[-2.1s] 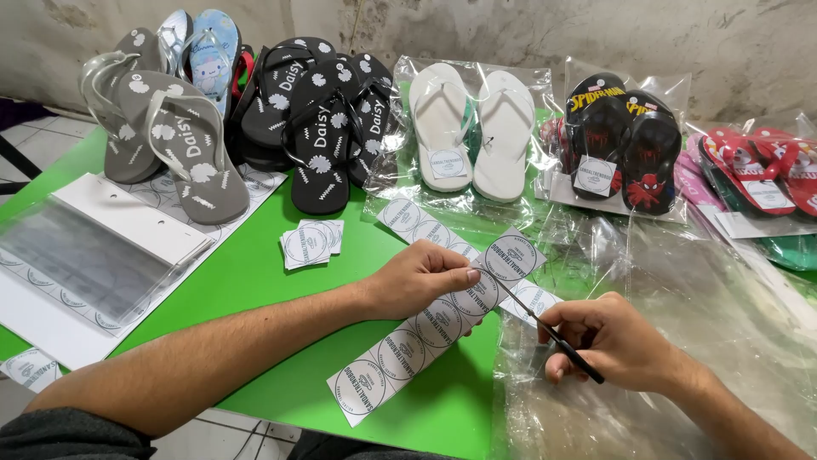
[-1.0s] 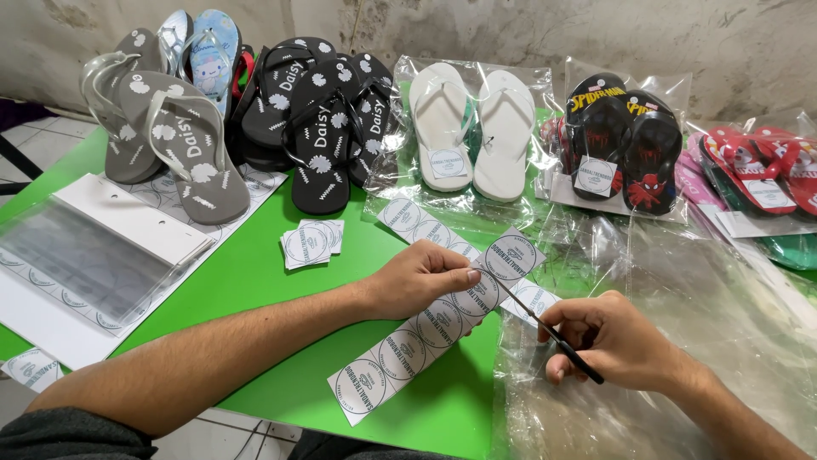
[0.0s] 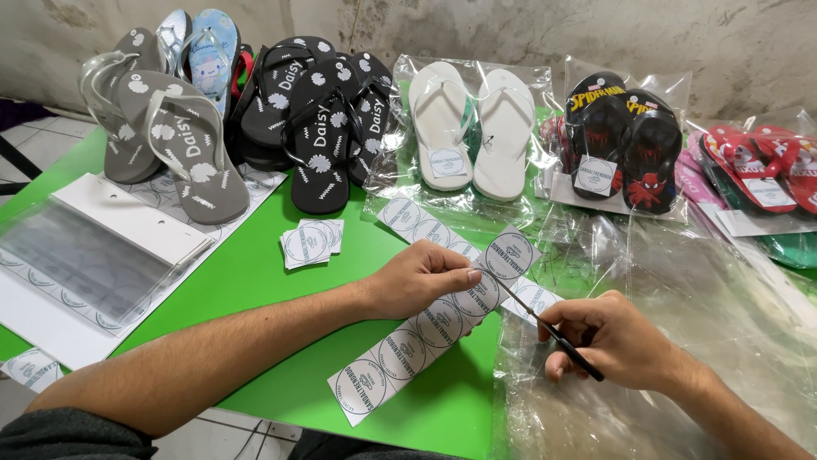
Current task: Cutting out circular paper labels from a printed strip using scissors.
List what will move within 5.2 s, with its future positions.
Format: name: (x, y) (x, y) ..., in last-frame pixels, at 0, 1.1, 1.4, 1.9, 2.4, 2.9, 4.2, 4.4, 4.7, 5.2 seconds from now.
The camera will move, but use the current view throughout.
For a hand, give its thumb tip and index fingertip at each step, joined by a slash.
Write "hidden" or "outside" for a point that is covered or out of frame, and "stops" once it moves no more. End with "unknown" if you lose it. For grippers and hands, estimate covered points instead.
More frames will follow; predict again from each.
printed strip of circular labels: (421, 337) (424, 338) (424, 339) (421, 339) (426, 343) (438, 321) (435, 291) stops
single printed paper label: (509, 256) (514, 257) (512, 256) (491, 278) stops
left hand: (483, 275)/(436, 288) (482, 276)/(438, 290) (483, 276)/(436, 289) (484, 277)/(439, 290) (468, 294)/(461, 301) (479, 278)/(470, 252) (475, 267)/(467, 228) (475, 268)/(467, 231) stops
right hand: (539, 364)/(543, 349) (537, 370)/(546, 347) (536, 368)/(545, 349) (535, 361)/(545, 347) (537, 346)/(545, 331) (538, 342)/(547, 326) (546, 370)/(549, 347) stops

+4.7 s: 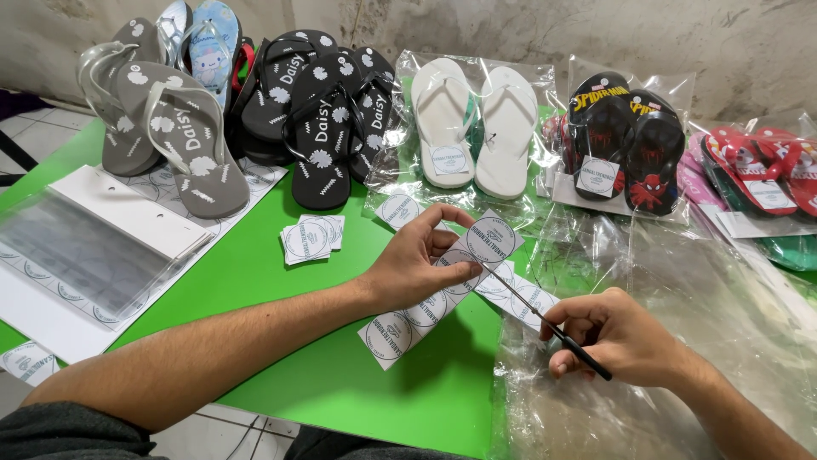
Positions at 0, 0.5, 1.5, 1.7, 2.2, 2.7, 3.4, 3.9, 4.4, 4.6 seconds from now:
left hand: (479, 271)/(472, 231) (480, 272)/(472, 231) (479, 269)/(469, 232) (479, 270)/(470, 232) (479, 269)/(469, 233) (481, 272)/(470, 234) (480, 271)/(473, 239) (480, 273)/(478, 247) (481, 269)/(487, 276) (481, 271)/(488, 276)

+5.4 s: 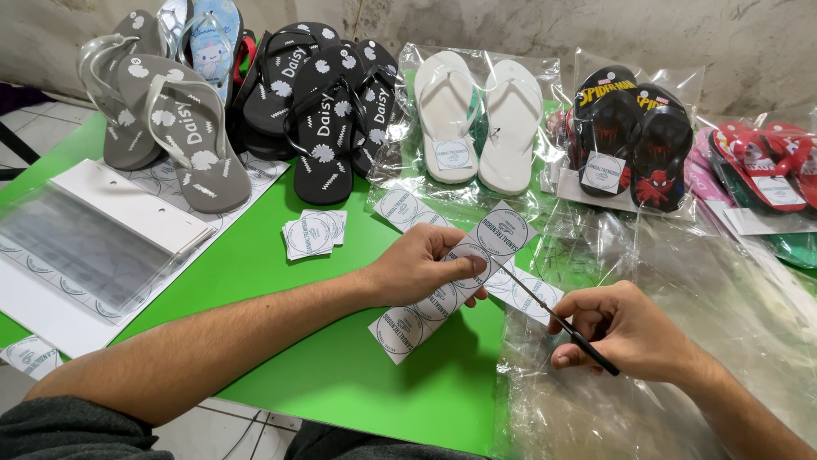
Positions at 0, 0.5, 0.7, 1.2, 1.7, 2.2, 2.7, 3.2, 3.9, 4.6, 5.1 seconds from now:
left hand: (486, 267)/(490, 276) (487, 267)/(491, 278) (487, 267)/(491, 277) (488, 268)/(486, 281) (485, 264)/(485, 281) (487, 266)/(476, 287) (486, 266)/(474, 287) (486, 266)/(485, 281) (483, 263)/(466, 284) (484, 265)/(479, 287) (485, 266)/(467, 290)

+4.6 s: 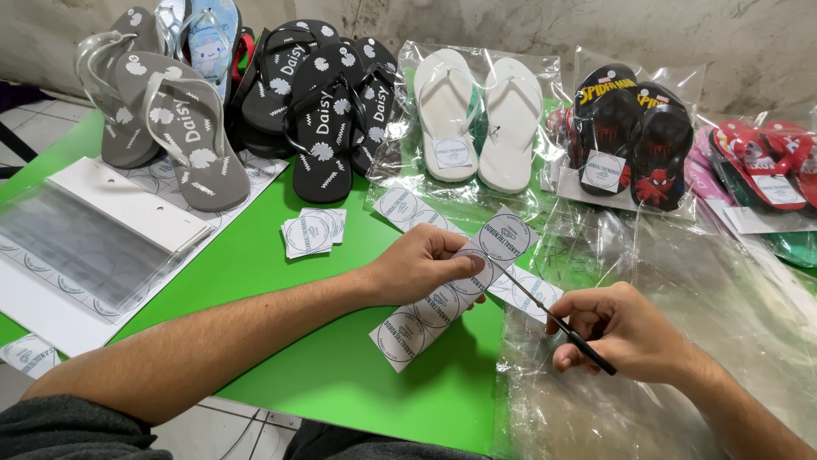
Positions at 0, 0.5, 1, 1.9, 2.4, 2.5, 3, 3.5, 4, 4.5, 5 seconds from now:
left hand: (485, 263)/(480, 285) (486, 264)/(467, 288) (484, 261)/(439, 270) (486, 266)/(436, 273) (487, 269)/(435, 274) (486, 269)/(435, 274) (486, 267)/(436, 273) (484, 265)/(440, 275) (483, 261)/(472, 271) (482, 264)/(457, 271) (484, 268)/(459, 273)

